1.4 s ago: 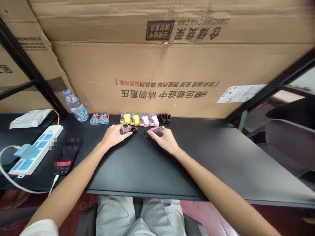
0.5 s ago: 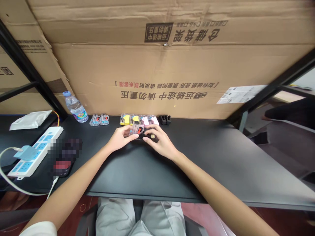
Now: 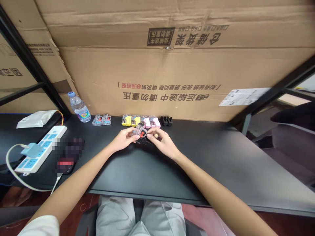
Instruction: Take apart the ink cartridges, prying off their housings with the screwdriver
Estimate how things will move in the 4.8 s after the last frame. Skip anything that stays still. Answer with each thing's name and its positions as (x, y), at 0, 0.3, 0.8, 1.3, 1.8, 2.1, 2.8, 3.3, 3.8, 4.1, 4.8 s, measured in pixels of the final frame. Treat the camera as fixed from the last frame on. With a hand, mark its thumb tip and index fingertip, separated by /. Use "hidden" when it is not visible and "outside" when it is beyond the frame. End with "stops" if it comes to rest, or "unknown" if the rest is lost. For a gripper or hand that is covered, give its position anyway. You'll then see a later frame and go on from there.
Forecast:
purple-handled screwdriver: (156, 136) (153, 139) (178, 124) (182, 123) (168, 130) (155, 140) (157, 140) (148, 152) (157, 147) (157, 142) (159, 137)
clear ink cartridge with red insert: (139, 132) (140, 133) (117, 116) (117, 121) stops
black cartridge housing: (143, 139) (145, 141) (170, 124) (174, 121) stops
clear ink cartridge with yellow tip: (125, 121) (125, 121) (125, 121) (125, 121) (125, 121) (125, 121) (123, 132) (135, 139) (133, 136) (130, 132) (133, 140)
yellow cartridge housing: (129, 121) (129, 121) (129, 121) (129, 121) (129, 121) (129, 121) (127, 131) (139, 140) (144, 137) (144, 136) (143, 145)
left hand: (141, 136)/(141, 134) (142, 138)/(143, 135) (120, 119)/(116, 111) (119, 123)/(117, 118) (124, 128)/(124, 125) (125, 131)/(124, 120) (128, 138)/(129, 123) (140, 151)/(141, 128) (136, 146)/(139, 127) (138, 145)/(139, 131) (142, 151)/(141, 143)
right hand: (147, 134)/(147, 136) (147, 139)/(148, 144) (173, 121)/(172, 126) (176, 120)/(176, 126) (162, 126)/(159, 129) (149, 138)/(146, 141) (150, 137)/(146, 139) (144, 145)/(137, 142) (149, 140)/(144, 136) (145, 141)/(146, 136) (159, 126)/(153, 139)

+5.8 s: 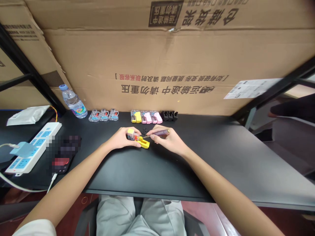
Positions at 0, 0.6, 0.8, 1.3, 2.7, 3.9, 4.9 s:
purple-handled screwdriver: (157, 133) (163, 127) (160, 130) (157, 134) (164, 128) (154, 138) (154, 138)
clear ink cartridge with yellow tip: (133, 135) (133, 134) (133, 135) (133, 134) (128, 119) (139, 130) (139, 129)
yellow cartridge housing: (144, 143) (144, 140) (144, 141) (144, 141) (139, 126) (145, 142) (144, 141)
left hand: (142, 146)/(140, 136) (142, 144)/(141, 134) (141, 144)/(140, 135) (141, 144)/(139, 136) (133, 124)/(133, 120) (141, 135)/(141, 134) (140, 135)/(142, 132)
right hand: (149, 135)/(147, 135) (156, 124)/(155, 128) (153, 128)/(151, 131) (148, 136)/(146, 138) (159, 122)/(156, 131) (146, 136)/(147, 141) (146, 136)/(147, 142)

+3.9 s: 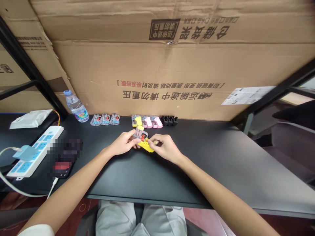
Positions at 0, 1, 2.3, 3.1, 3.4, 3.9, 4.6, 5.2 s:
purple-handled screwdriver: (155, 142) (155, 143) (175, 128) (175, 127) (152, 143) (150, 146) (156, 142) (153, 143)
clear ink cartridge with yellow tip: (140, 135) (140, 134) (130, 137) hidden hidden (99, 132) stops
yellow cartridge housing: (146, 146) (145, 146) (173, 128) (177, 130) stops
ink cartridge with yellow housing: (137, 121) (137, 121) (137, 121) (137, 121) (137, 121) (136, 126) (132, 138) (131, 138)
left hand: (142, 140)/(142, 139) (141, 139)/(143, 136) (133, 139)/(136, 136) (105, 131)/(110, 130) (110, 127)/(117, 122) (131, 134)/(137, 128) (132, 143)/(134, 132) (132, 146)/(134, 131)
right hand: (147, 141)/(148, 146) (147, 140)/(148, 146) (171, 129)/(174, 129) (170, 124)/(168, 124) (149, 141)/(142, 140) (149, 143)/(140, 142) (156, 141)/(147, 140) (153, 143)/(142, 138)

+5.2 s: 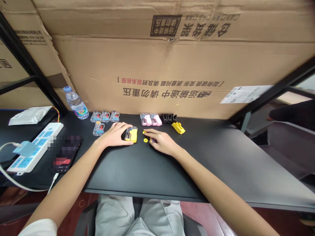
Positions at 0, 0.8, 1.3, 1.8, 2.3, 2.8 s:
purple-handled screwdriver: (152, 140) (150, 145) (158, 139) (161, 139) (160, 141) (160, 138)
ink cartridge with yellow housing: (131, 134) (138, 136) (139, 133) (138, 143) stops
left hand: (132, 143)/(134, 128) (140, 143)/(137, 129) (139, 144)/(140, 128) (143, 151)/(142, 142) stops
right hand: (153, 140)/(142, 135) (144, 143)/(139, 136) (147, 139)/(146, 135) (167, 126)/(152, 134) (150, 142)/(147, 141) (152, 139)/(147, 142)

